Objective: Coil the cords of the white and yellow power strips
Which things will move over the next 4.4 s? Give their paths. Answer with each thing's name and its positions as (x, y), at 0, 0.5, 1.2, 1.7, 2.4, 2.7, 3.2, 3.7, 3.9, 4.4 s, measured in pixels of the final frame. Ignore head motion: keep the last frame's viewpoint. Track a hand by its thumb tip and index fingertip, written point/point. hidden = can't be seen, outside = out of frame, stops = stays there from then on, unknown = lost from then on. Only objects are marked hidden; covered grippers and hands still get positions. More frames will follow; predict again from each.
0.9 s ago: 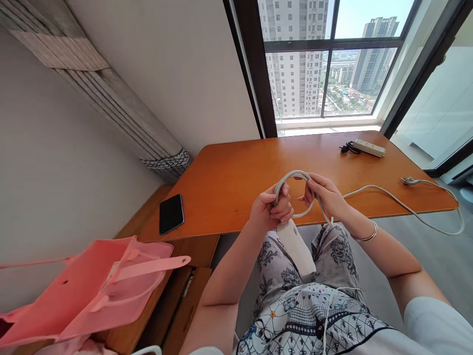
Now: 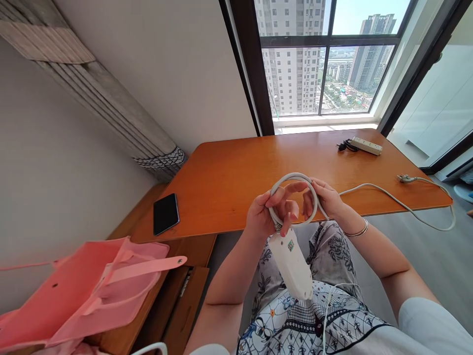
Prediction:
white power strip with cord: (290, 263) (298, 226) (287, 215) (297, 263) (293, 259) (297, 231) (289, 207) (290, 229) (286, 262) (278, 266)
left hand: (269, 192)/(268, 209) (260, 174)/(269, 190) (278, 181)/(284, 189) (297, 201)/(302, 217) (272, 189)/(272, 203) (255, 174)/(265, 191) (260, 174)/(264, 182) (296, 194)/(299, 200) (292, 197)/(304, 230) (278, 205)/(289, 218)
right hand: (310, 183)/(297, 192) (298, 211)/(289, 195) (310, 214)/(304, 212) (298, 202)/(285, 201) (315, 188)/(304, 198) (309, 210)/(300, 206) (322, 210)/(312, 200) (307, 210)/(295, 207) (298, 209)/(290, 191) (302, 211)/(292, 199)

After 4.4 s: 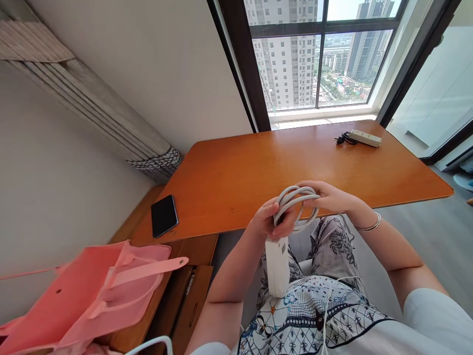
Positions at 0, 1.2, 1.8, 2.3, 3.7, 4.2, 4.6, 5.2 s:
white power strip with cord: (277, 265) (284, 259) (292, 257) (293, 251) (298, 241) (304, 233) (307, 244) (302, 234)
left hand: (275, 204)/(287, 216) (293, 195)/(299, 200) (299, 203)/(302, 204) (294, 190)/(296, 195) (293, 188)/(294, 203) (290, 180)/(300, 198) (289, 181)/(297, 198) (299, 186)/(302, 206)
right hand: (300, 209)/(290, 197) (306, 189)/(311, 198) (309, 179)/(317, 202) (317, 185)/(311, 199) (313, 191)/(307, 206) (316, 182)/(315, 197) (315, 181)/(313, 198) (315, 187)/(316, 205)

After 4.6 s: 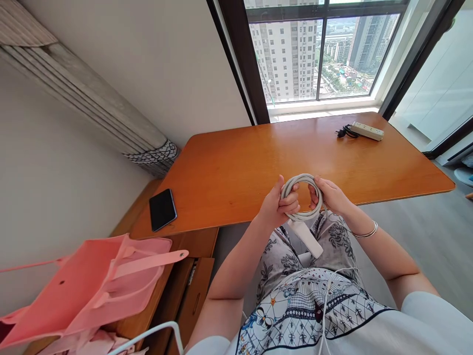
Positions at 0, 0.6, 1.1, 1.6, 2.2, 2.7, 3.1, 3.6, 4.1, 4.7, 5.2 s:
white power strip with cord: (306, 238) (301, 228) (298, 220) (281, 198) (314, 230) (307, 250) (303, 225) (299, 217) (291, 221) (294, 220) (293, 212)
left hand: (288, 174)/(296, 192) (298, 179)/(301, 199) (261, 170)/(268, 186) (226, 151)/(245, 170) (307, 180)/(306, 223) (283, 169)/(290, 199) (259, 162)/(269, 184) (255, 162)/(268, 184) (268, 172)/(277, 197) (266, 184)/(283, 203) (261, 166)/(278, 177)
right hand: (314, 174)/(313, 192) (315, 181)/(316, 199) (314, 203)/(310, 204) (322, 221)/(307, 212) (296, 210)/(287, 194) (315, 167)/(310, 176) (317, 192)/(309, 194) (323, 212)/(307, 209) (302, 221)/(300, 215) (308, 216)/(303, 206) (300, 210)/(297, 188)

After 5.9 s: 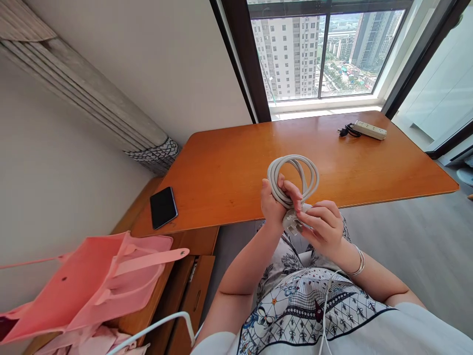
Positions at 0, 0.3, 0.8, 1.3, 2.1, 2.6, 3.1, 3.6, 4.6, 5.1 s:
white power strip with cord: (296, 212) (294, 214) (306, 232) (308, 238) (299, 219) (300, 231) (328, 190) (322, 188) (326, 186) (347, 165)
left hand: (254, 169)/(279, 188) (253, 168)/(273, 192) (255, 170)/(272, 200) (270, 170)/(278, 194) (273, 177)/(301, 189) (295, 204)/(314, 192) (318, 211)/(305, 183) (322, 212)/(299, 170) (298, 177)/(305, 189) (315, 184)/(314, 185)
right hand: (300, 223)/(293, 218) (297, 238)/(288, 223) (327, 201)/(311, 177) (317, 188)/(308, 196) (329, 175)/(322, 177) (342, 167)/(335, 169) (317, 187)/(313, 188) (316, 188)/(312, 186) (320, 190)/(316, 187) (347, 167)/(343, 165)

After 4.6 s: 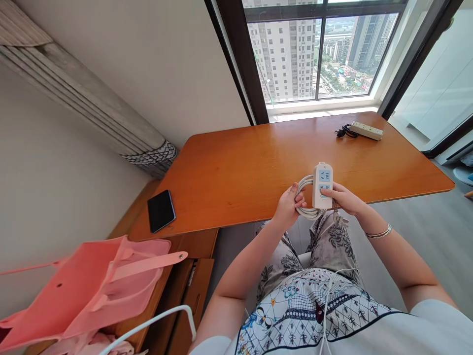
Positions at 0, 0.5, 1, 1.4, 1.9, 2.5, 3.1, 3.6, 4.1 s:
white power strip with cord: (323, 186) (345, 165) (379, 154) (375, 152) (377, 151) (381, 153) stops
left hand: (297, 178)/(303, 189) (313, 185)/(313, 185) (312, 192)/(311, 190) stops
right hand: (318, 190)/(315, 187) (345, 167)/(341, 166) (379, 151)/(377, 149) (382, 150)/(374, 144) (366, 169)/(366, 163) (375, 172)/(378, 164) (337, 175)/(340, 164) (314, 161)/(312, 156) (314, 163)/(312, 163)

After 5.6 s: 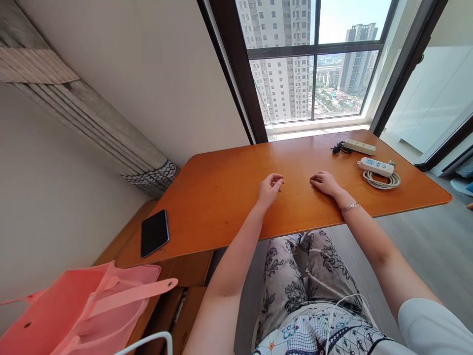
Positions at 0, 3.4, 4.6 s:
white power strip with cord: (376, 167) (374, 163) (334, 153)
left hand: (282, 182)/(283, 181) (283, 192)/(287, 192) (276, 182)/(271, 183)
right hand: (311, 181)/(309, 181) (374, 173)/(383, 165) (325, 162)/(334, 160)

